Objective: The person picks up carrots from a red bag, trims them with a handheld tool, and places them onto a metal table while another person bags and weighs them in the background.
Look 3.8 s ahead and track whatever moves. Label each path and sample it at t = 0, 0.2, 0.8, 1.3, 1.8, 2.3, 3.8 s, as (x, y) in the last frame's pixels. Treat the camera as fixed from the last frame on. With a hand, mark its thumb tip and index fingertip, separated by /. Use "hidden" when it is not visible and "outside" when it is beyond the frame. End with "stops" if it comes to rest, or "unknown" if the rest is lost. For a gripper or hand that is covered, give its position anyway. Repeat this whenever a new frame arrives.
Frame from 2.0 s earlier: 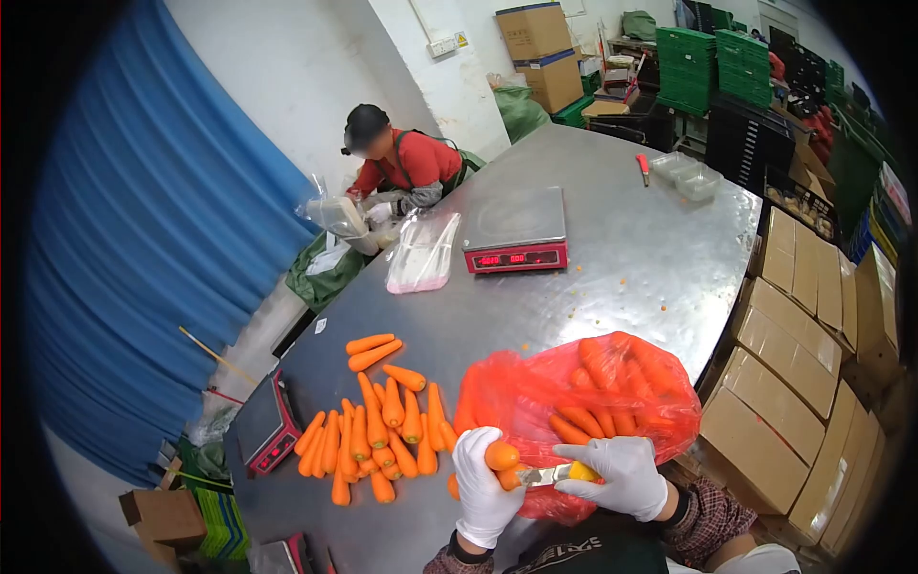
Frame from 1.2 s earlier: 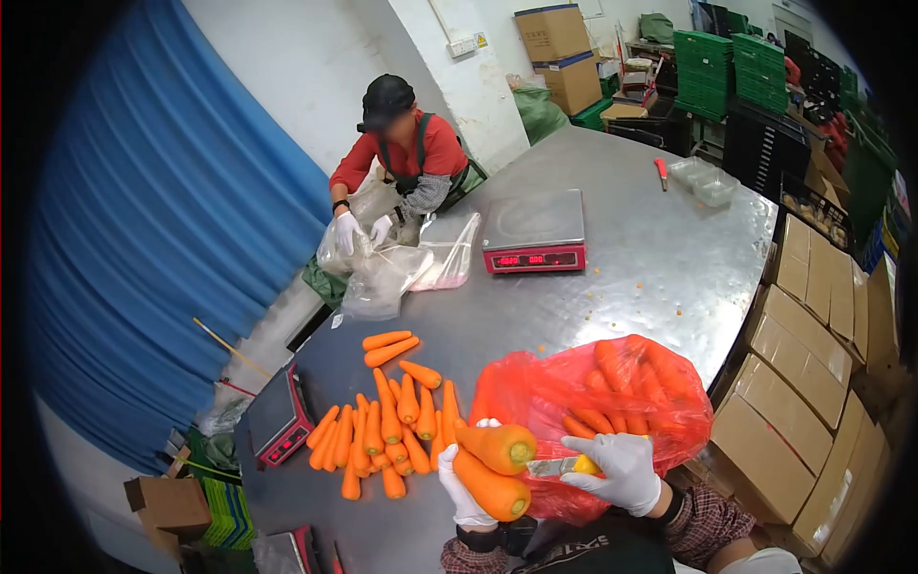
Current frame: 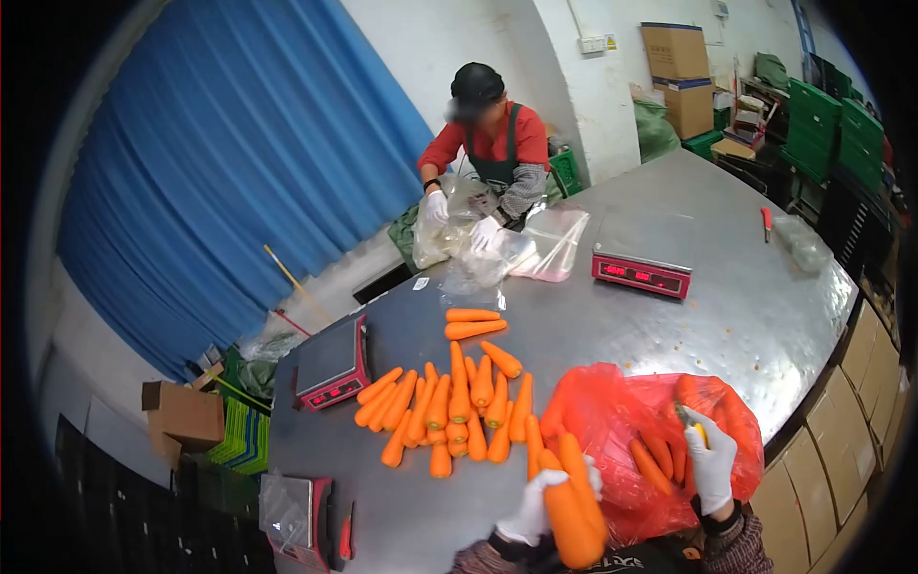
yellow utility knife: (694, 429) (697, 443) (662, 460) (704, 385) (701, 435) (718, 447) (680, 507)
pair of carrots: (571, 502) (462, 420) (428, 386) hidden hidden hidden hidden
pair of carrots: hidden hidden hidden (655, 456) (648, 457) (655, 457) (633, 494)
left hand: (561, 473)/(590, 462) (468, 394)/(461, 376) (441, 371)/(417, 355) (618, 508)/(617, 489) (643, 466)/(626, 436) (653, 473)/(638, 434) (632, 490)/(624, 454)
right hand: (685, 431)/(689, 411) (690, 444)/(693, 429) (653, 471)/(661, 455) (694, 394)/(697, 389) (691, 449)/(700, 423) (706, 457)/(721, 438) (666, 516)/(683, 492)

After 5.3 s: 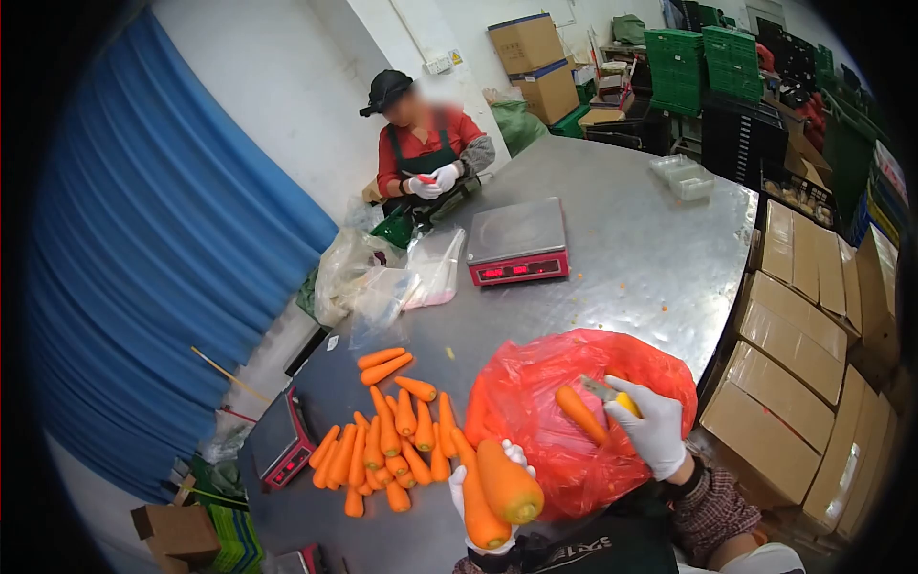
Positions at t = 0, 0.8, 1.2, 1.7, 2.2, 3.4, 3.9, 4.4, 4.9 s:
yellow utility knife: (618, 400) (602, 409) (610, 433) (584, 406) (572, 395) (553, 408) (590, 443) (558, 481) (571, 476)
pair of carrots: (495, 491) (467, 499) (342, 429) (368, 416) (368, 421) hidden hidden hidden hidden
orange carrot: hidden hidden hidden hidden (542, 459) (531, 476) (508, 472) (489, 476) (501, 487)
orange carrot: hidden hidden hidden hidden hidden hidden (510, 439) (472, 459) (487, 469)
left hand: (453, 467)/(497, 445) (461, 473)/(499, 460) (343, 409)/(330, 416) (400, 416)/(368, 395) (533, 505)/(537, 503) (546, 468)/(526, 445) (503, 468)/(498, 405) (499, 470)/(459, 442) (503, 477)/(471, 452)
right hand: (594, 420)/(608, 387) (593, 417)/(595, 388) (605, 436)/(606, 420) (576, 419)/(585, 394) (568, 407)/(570, 375) (547, 419)/(556, 391) (555, 464)/(559, 436) (547, 494)/(548, 465) (557, 490)/(555, 454)

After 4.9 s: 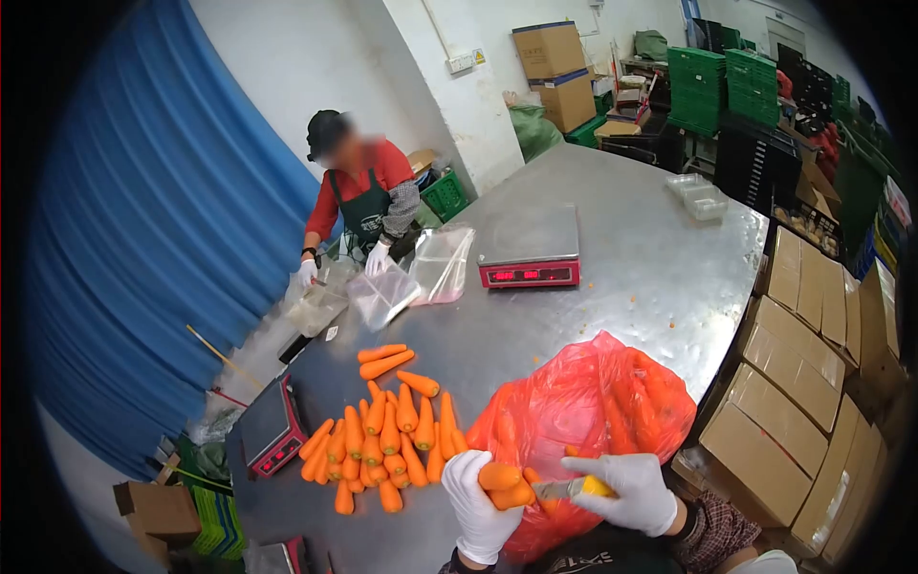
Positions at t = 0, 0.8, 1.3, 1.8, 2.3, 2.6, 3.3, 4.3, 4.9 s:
yellow utility knife: (585, 486) (571, 487) (601, 425) (538, 490) (606, 445) (568, 486) (615, 453) (636, 474) (602, 487)
orange carrot: (511, 495) (462, 495) (465, 510) (484, 485) (405, 448) (406, 431) (400, 409) hidden hidden
orange carrot: (498, 476) (482, 469) (490, 481) (493, 470) (415, 449) (411, 428) (413, 415) stops
orange carrot: hidden hidden hidden hidden (541, 490) (541, 490) (541, 490) (523, 498) (537, 486)
orange carrot: hidden hidden hidden hidden (571, 457) (571, 457) (571, 457) (594, 458) (529, 469)
left hand: (511, 484)/(484, 458) (432, 474)/(469, 448) (433, 481)/(476, 459) (457, 469)/(496, 459) (404, 426)/(387, 418) (418, 417)/(380, 401) (485, 515)/(474, 479) (547, 492)/(519, 487) (559, 498)/(534, 454)
right hand: (569, 500)/(570, 464) (561, 495)/(567, 462) (586, 425)/(598, 395) (529, 501)/(528, 460) (596, 457)/(604, 434) (564, 497)/(562, 471) (606, 461)/(613, 439) (609, 496)/(612, 467) (591, 499)/(598, 471)

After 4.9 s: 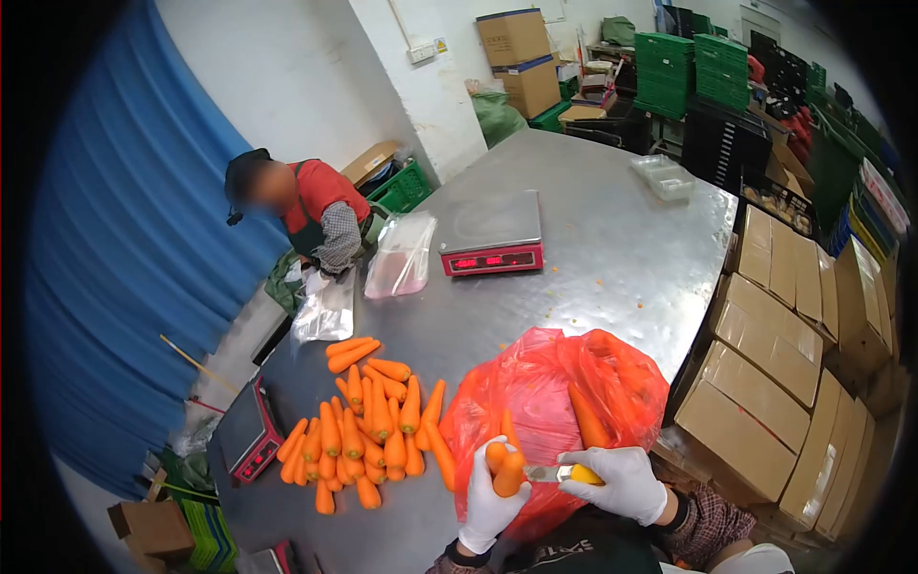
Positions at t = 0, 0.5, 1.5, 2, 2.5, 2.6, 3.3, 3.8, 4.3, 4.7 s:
yellow utility knife: (572, 474) (596, 450) (540, 483) (581, 408) (533, 437) (526, 441) (580, 434) (562, 434) (543, 486) (559, 472)
orange carrot: (508, 475) (511, 509) (462, 490) (354, 413) stops
orange carrot: (498, 458) (498, 487) (483, 463) (384, 441) (362, 416) stops
orange carrot: (512, 432) (512, 432) (512, 432) (512, 432) (512, 432) (512, 432) (480, 442) (470, 481) (484, 485) (493, 491)
orange carrot: hidden (498, 438) (498, 438) (498, 438) (498, 438) (498, 438) (537, 439) (488, 463) (470, 469) (480, 473)
left hand: (532, 486)/(502, 443) (516, 500)/(498, 466) (431, 466)/(477, 446) (376, 415)/(363, 404) (421, 420)/(419, 408) (486, 460)/(494, 452) (484, 437)/(482, 430) (476, 475)/(471, 432) (490, 478)/(470, 448) (504, 485)/(484, 454)
right hand: (562, 486)/(567, 457) (584, 459)/(586, 440) (531, 494)/(535, 454) (567, 417)/(576, 393) (516, 458)/(536, 424) (507, 463)/(532, 425) (560, 456)/(547, 431) (549, 444)/(540, 429) (534, 497)/(536, 466) (547, 486)/(541, 450)

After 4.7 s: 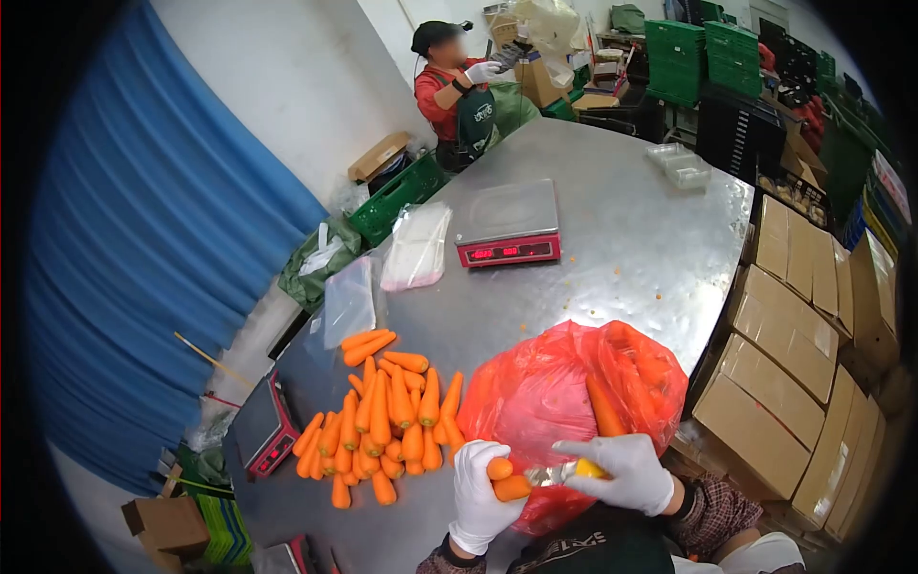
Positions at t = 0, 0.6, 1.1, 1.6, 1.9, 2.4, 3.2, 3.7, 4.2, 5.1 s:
yellow utility knife: (579, 469) (585, 451) (569, 436) (584, 424) (589, 428) (603, 417) (613, 438) (642, 430) (595, 454) (611, 434)
orange carrot: (512, 488) (460, 475) (452, 487) (338, 403) (364, 403) (361, 416) hidden hidden hidden hidden
orange carrot: (499, 469) (493, 456) (487, 475) (355, 414) (379, 409) stops
orange carrot: (459, 446) (459, 446) (459, 446) (459, 446) (459, 446) (459, 446) (518, 444) (433, 430) (522, 492) (520, 496)
orange carrot: (605, 409) (605, 409) (605, 409) (605, 409) (605, 409) (605, 409) (600, 419) (603, 413) (534, 467) (509, 474)
left hand: (522, 481)/(504, 450) (435, 455)/(453, 435) (429, 464)/(465, 446) (341, 389)/(322, 382) (371, 412)/(343, 406) (469, 457)/(477, 436) (492, 455)/(498, 439) (462, 434)/(451, 418) (545, 503)/(543, 439) (527, 489)/(500, 448)
right hand: (567, 483)/(561, 446) (567, 463)/(571, 435) (557, 448)/(567, 413) (572, 430)/(580, 417) (581, 441)/(589, 422) (602, 430)/(613, 405) (607, 457)/(617, 431) (612, 452)/(617, 402) (561, 483)/(562, 445) (593, 451)/(600, 427)

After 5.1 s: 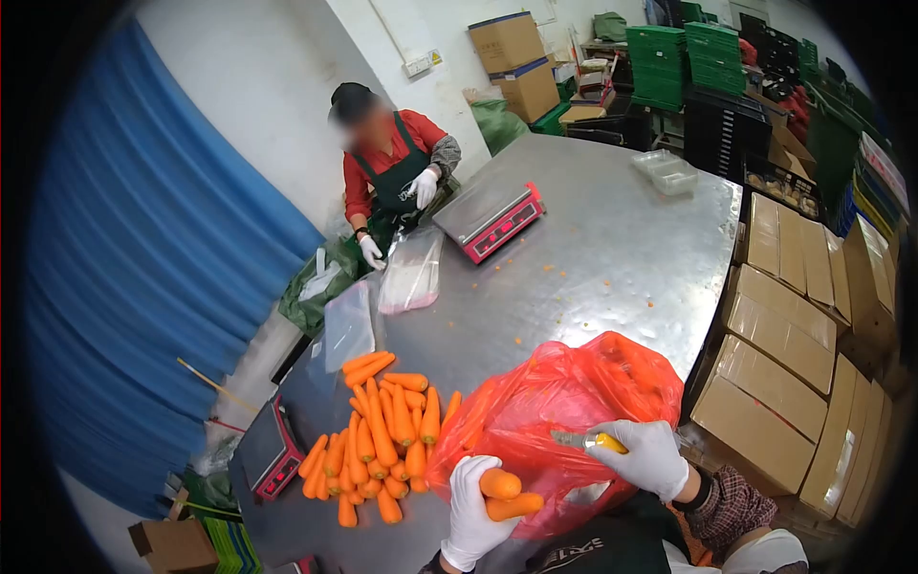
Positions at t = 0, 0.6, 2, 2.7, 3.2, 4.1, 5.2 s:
yellow utility knife: (602, 442) (594, 437) (590, 395) (585, 432) (684, 354) (630, 414) (574, 478)
red plastic bag: (556, 429) (556, 429) (556, 429) (556, 429) (567, 415) (582, 412) (582, 412)
orange carrot: (514, 505) (486, 496) (447, 507) (370, 420) (368, 435) stops
orange carrot: (499, 484) (481, 473) (477, 485) (391, 427) stops
orange carrot: hidden hidden hidden (465, 471) (465, 471) (474, 427) (511, 475)
orange carrot: hidden hidden hidden hidden (631, 396) (618, 407) (500, 452)
left hand: (524, 499)/(494, 460) (516, 501)/(487, 456) (442, 481)/(460, 458) (390, 420)/(356, 411) (530, 457)/(513, 453) (495, 433)/(482, 427) (521, 464)/(476, 437)
right hand: (584, 460)/(591, 436) (581, 447)/(585, 426) (574, 404)/(582, 390) (581, 442)/(589, 428) (682, 363)/(692, 336) (621, 437)/(640, 409) (563, 491)/(570, 471)

